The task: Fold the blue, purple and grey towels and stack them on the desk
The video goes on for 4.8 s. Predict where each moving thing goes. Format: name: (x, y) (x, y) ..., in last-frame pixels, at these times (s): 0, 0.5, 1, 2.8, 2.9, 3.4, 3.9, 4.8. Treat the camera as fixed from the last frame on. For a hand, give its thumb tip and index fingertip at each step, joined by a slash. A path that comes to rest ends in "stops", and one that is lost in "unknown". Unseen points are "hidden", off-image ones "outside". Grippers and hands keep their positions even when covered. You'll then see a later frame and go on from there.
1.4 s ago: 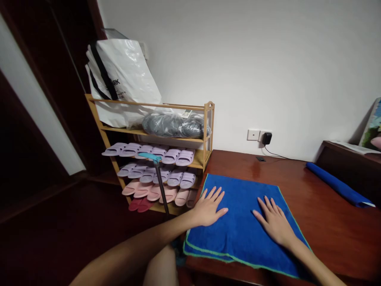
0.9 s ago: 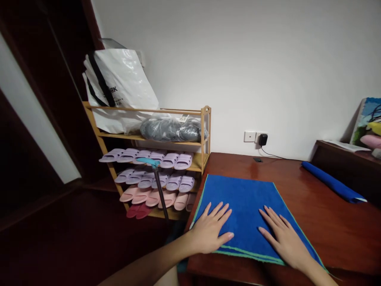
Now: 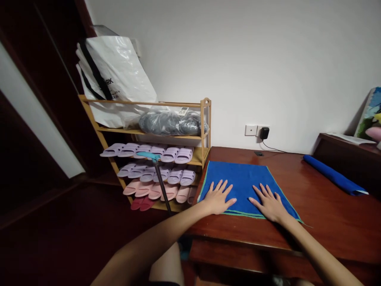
blue towel with green trim: (244, 188) (237, 167) (236, 161) stops
plain blue towel with white tag: (333, 175) (333, 175) (333, 175) (332, 177) (332, 177) (327, 190) (331, 212) (288, 207)
right hand: (250, 199)/(253, 185) (244, 175)/(247, 168) (241, 166)/(244, 161) (332, 190)/(341, 194) (332, 190)/(341, 194) (334, 211)/(345, 212) (342, 212)/(351, 226) (277, 231)/(284, 229)

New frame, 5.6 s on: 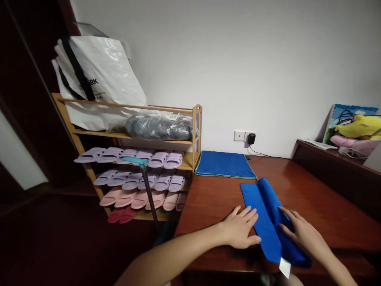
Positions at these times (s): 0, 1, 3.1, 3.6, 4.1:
plain blue towel with white tag: (273, 218) (247, 231) (264, 223) (262, 221) (259, 218)
left hand: (264, 242)/(261, 216) (234, 233)/(233, 210) (212, 214)/(214, 198) unknown
right hand: (281, 223)/(278, 208) (258, 211)/(256, 202) (329, 207)/(327, 202) unknown

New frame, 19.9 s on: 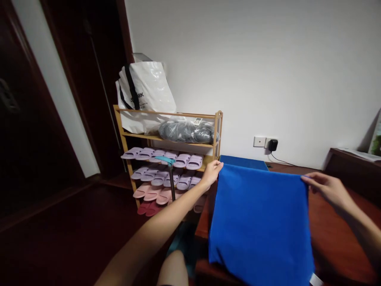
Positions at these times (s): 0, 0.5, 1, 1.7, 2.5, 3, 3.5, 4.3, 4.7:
blue towel with green trim: (244, 164) (244, 164) (244, 164) (244, 164) (247, 167) (246, 171) (248, 178) (244, 183) (248, 190)
plain blue towel with white tag: (262, 224) (251, 211) (251, 211) (251, 217) (249, 212) (251, 218) (254, 230) (253, 234) (255, 237)
left hand: (226, 162)/(223, 168) (226, 170)/(226, 172) (225, 174)/(224, 170) (224, 179)/(226, 177) (240, 185)/(240, 177) (240, 192)/(239, 182) (241, 204)/(240, 191) (241, 210)/(240, 196) (238, 238)/(240, 214)
right hand: (303, 179)/(303, 180) (276, 178)/(278, 182) (273, 183)/(272, 183) (279, 186)/(279, 187) (259, 190)/(260, 182) (261, 196)/(262, 186) unknown

